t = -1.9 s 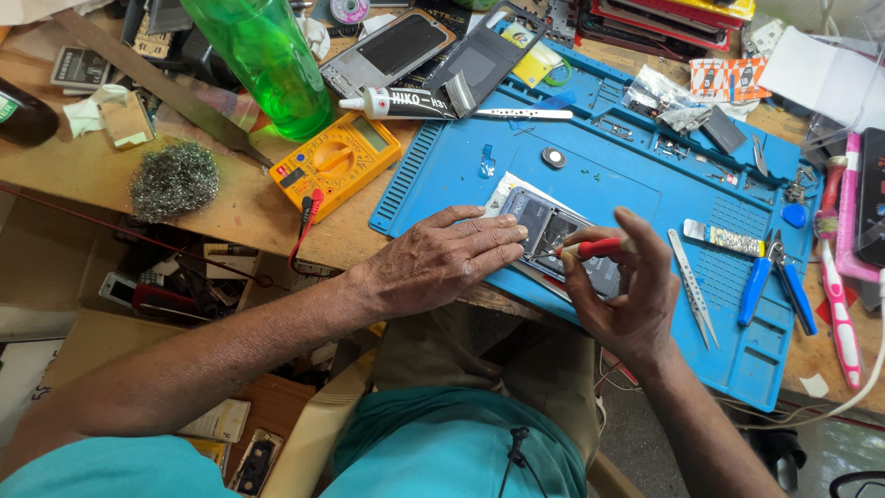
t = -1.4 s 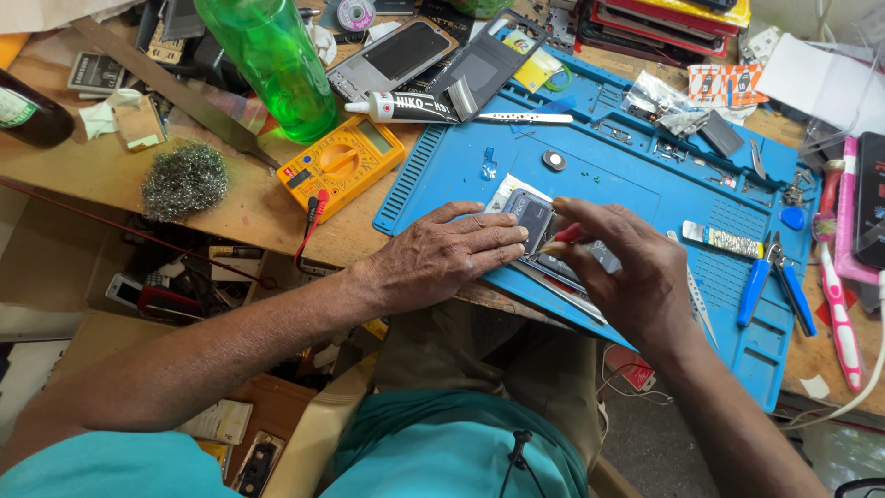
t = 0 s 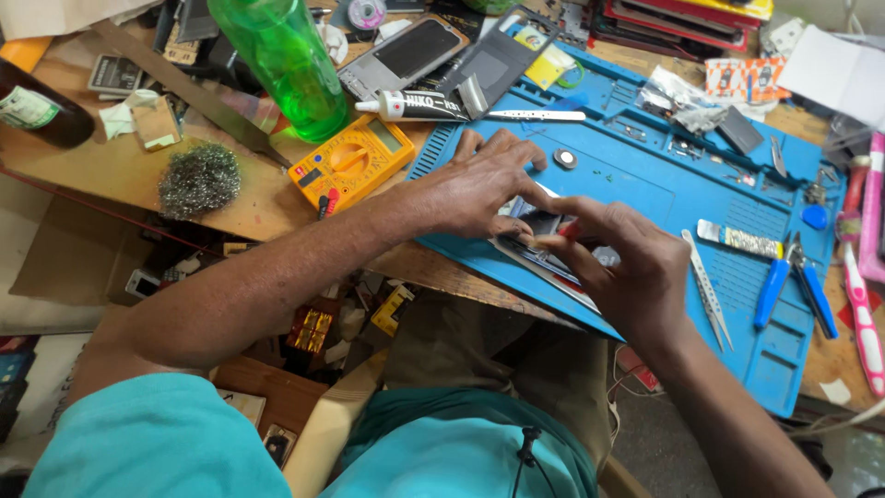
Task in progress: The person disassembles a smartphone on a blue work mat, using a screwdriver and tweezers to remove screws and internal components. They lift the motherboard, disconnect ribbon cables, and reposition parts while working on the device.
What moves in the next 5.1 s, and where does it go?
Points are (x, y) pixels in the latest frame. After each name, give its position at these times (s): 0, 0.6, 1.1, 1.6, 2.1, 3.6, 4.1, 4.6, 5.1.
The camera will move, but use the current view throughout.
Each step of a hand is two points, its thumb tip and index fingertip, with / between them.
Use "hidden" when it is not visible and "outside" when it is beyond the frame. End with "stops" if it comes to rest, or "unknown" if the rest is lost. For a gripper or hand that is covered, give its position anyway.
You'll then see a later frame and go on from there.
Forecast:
red-handled precision screwdriver: (567, 231) (564, 233) (558, 239) (565, 228) (714, 173) (595, 211) (600, 219) (598, 224) (526, 226)
opened blue smartphone with exposed battery: (545, 232) (551, 244) (550, 246) (551, 238) (581, 256) (552, 238) (548, 236) (549, 236) (539, 244)
left hand: (527, 249)/(548, 217) (524, 241)/(554, 215) (526, 245)/(552, 216) (526, 242)/(555, 215) (500, 288)/(533, 248) (481, 233)/(492, 217) (482, 240)/(512, 224) (487, 243)/(515, 215) (502, 261)/(530, 208)
right hand: (551, 246)/(557, 198) (564, 240)/(561, 190) (558, 246)/(550, 200) (565, 247)/(565, 198) (702, 178)/(783, 118) (582, 216)/(621, 169) (589, 222)/(627, 180) (588, 228)/(621, 188) (525, 233)/(512, 185)

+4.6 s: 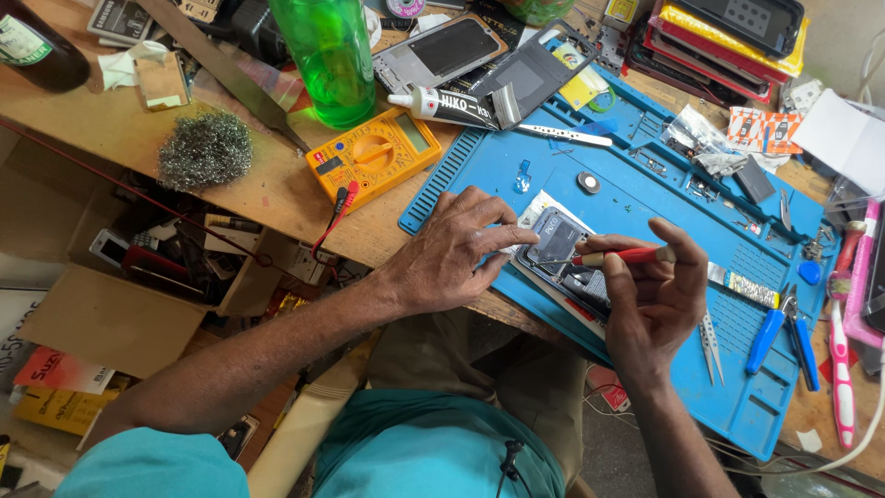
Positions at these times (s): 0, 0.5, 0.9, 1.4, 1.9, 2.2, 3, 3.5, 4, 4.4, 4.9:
red-handled precision screwdriver: (624, 257) (556, 252) (564, 242) (557, 262) (560, 250) (659, 241) (629, 248) (701, 262) (741, 272) (781, 281) (750, 275)
opened blue smartphone with exposed battery: (571, 263) (556, 268) (560, 258) (551, 269) (557, 265) (585, 276) (573, 265) (622, 270) (702, 291) (707, 291) (689, 270)
left hand: (506, 261)/(539, 237) (516, 281)/(551, 230) (517, 280)/(553, 228) (517, 280)/(551, 232) (518, 283)/(552, 234) (517, 277)/(553, 204) (506, 263)/(518, 224) (581, 235)/(586, 219) (717, 259)/(736, 238) (717, 269)/(732, 246) (685, 233)/(702, 207)
right hand: (612, 260)/(653, 225) (551, 258)/(548, 208) (548, 249)/(560, 202) (547, 262)/(546, 212) (556, 258)/(552, 212) (639, 238)/(697, 192) (567, 318)/(609, 245) (594, 310)/(669, 254) (736, 276)/(750, 248) (717, 278)/(747, 251) (698, 257)/(710, 237)

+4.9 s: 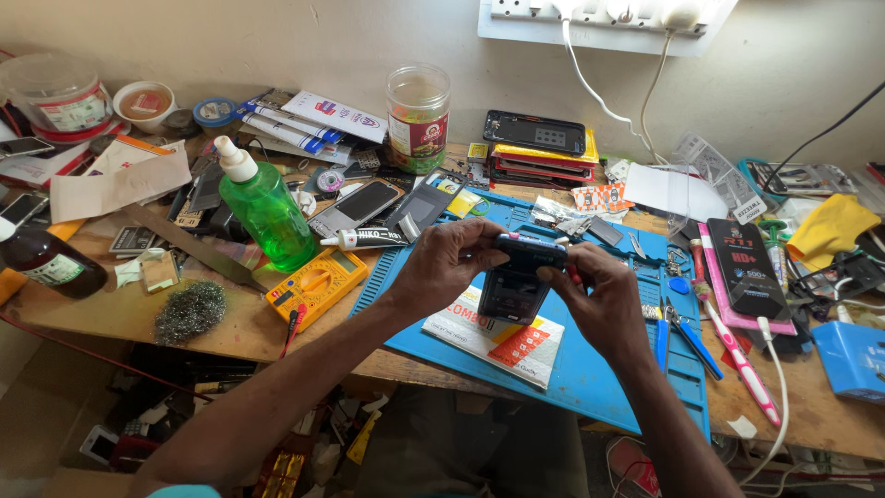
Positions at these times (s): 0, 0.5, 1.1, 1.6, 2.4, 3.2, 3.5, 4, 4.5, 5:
red-handled precision screwdriver: (575, 277) (567, 285) (559, 293) (564, 231) (537, 229) (603, 251) (584, 255) (586, 267) (618, 304) (615, 303)
opened blue smartphone with exposed battery: (519, 279) (511, 307) (497, 315) (478, 317) (477, 306) (483, 300) (483, 300) (483, 300) (486, 302) (486, 308)
left hand: (509, 257)/(513, 239) (485, 254)/(492, 243) (460, 278)/(465, 261) (442, 347)/(437, 275) (441, 320)/(438, 271) (524, 270)/(537, 262) (508, 241)/(516, 229) (519, 269)/(515, 257) (518, 328)/(529, 298) (517, 330)/(531, 300)
right hand: (539, 275)/(543, 260) (531, 276)/(532, 295) (538, 302)/(536, 282) (552, 234)/(577, 200) (526, 234)/(552, 205) (585, 250)/(627, 231) (567, 260)/(598, 230) (570, 269)/(604, 244) (600, 299)/(647, 283) (598, 302)/(643, 281)

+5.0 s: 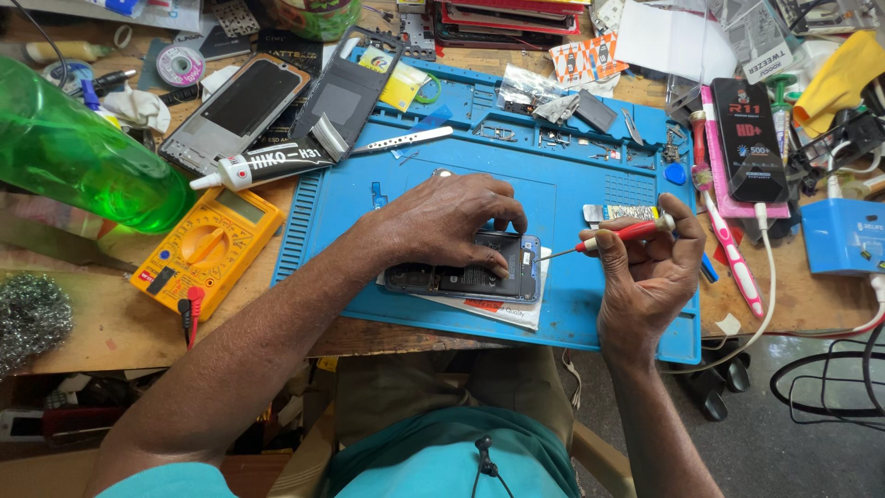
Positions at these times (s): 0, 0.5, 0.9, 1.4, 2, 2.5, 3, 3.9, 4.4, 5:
red-handled precision screwdriver: (624, 234) (622, 240) (621, 244) (613, 248) (621, 251) (633, 254) (652, 221) (630, 217) (654, 240) (603, 252)
left hand: (502, 281)/(514, 236) (504, 284)/(534, 263) (507, 281)/(532, 256) (512, 274)/(534, 253) (528, 263)/(531, 251) (533, 260)/(528, 252) (528, 183)/(523, 225) (527, 178)/(521, 217) (531, 217)/(531, 208) (510, 280)/(526, 237)
right hand: (603, 234)/(661, 200) (593, 240)/(657, 212) (595, 244)/(659, 216) (585, 250)/(650, 221) (596, 252)/(665, 230) (612, 249)/(688, 235) (623, 223)/(727, 206) (594, 218)/(686, 201) (627, 242)/(723, 217) (577, 253)/(649, 220)

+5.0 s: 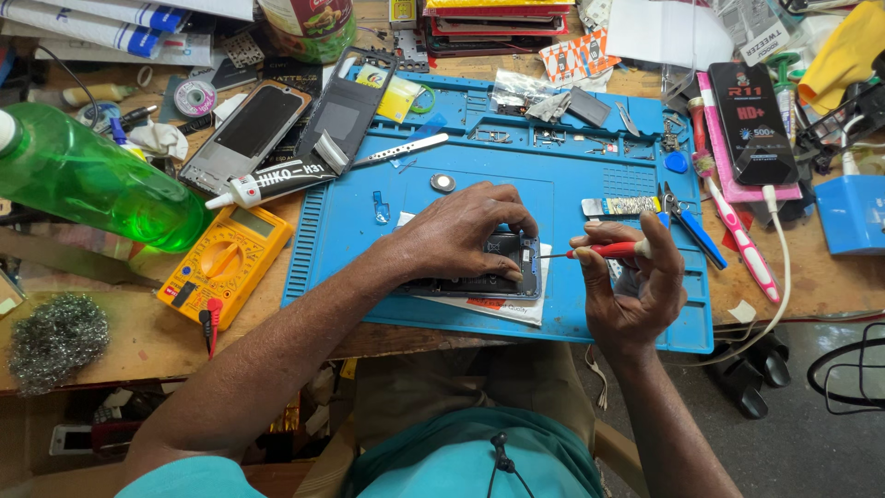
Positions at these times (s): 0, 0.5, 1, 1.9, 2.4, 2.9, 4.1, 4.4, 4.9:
red-handled precision screwdriver: (606, 250) (569, 237) (556, 235) (572, 232) (573, 234) (536, 160) (611, 251) stops
opened blue smartphone with exposed battery: (470, 270) (469, 270) (476, 266) (475, 260) (475, 260) (461, 255) stops
left hand: (517, 283)/(530, 240) (513, 282)/(529, 240) (500, 305)/(528, 234) (488, 319)/(524, 242) (505, 311)/(536, 245) (499, 300)/(507, 238) (496, 303)/(514, 260) stops
right hand: (581, 253)/(648, 215) (562, 249)/(577, 198) (547, 237)/(554, 200) (542, 245)/(556, 198) (574, 244)/(579, 202) (526, 163)/(546, 115) (602, 249)/(646, 213) (599, 248)/(643, 212) (595, 254)/(642, 218)

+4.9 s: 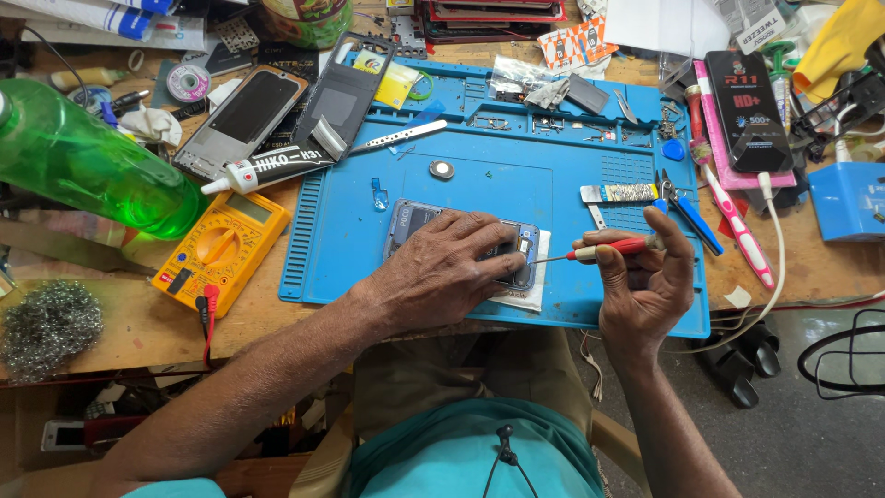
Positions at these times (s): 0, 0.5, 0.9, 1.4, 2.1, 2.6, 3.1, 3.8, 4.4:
red-handled precision screwdriver: (613, 249) (576, 238) (571, 232) (559, 238) (571, 235) (548, 148) (566, 153) (611, 265) (596, 266)
left hand: (495, 293)/(522, 256) (499, 294)/(517, 237) (496, 293)/(517, 235) (497, 297)/(517, 238) (497, 298)/(515, 243) (461, 206)/(463, 169) (459, 198)/(461, 172) (487, 293)/(502, 272) (487, 296)/(505, 276)
right hand: (599, 248)/(648, 211) (554, 244)/(572, 204) (548, 248)/(557, 209) (544, 251)/(556, 210) (560, 250)/(572, 207) (541, 151)/(557, 114) (554, 156)/(579, 116) (606, 262)/(646, 235) (589, 268)/(627, 232)

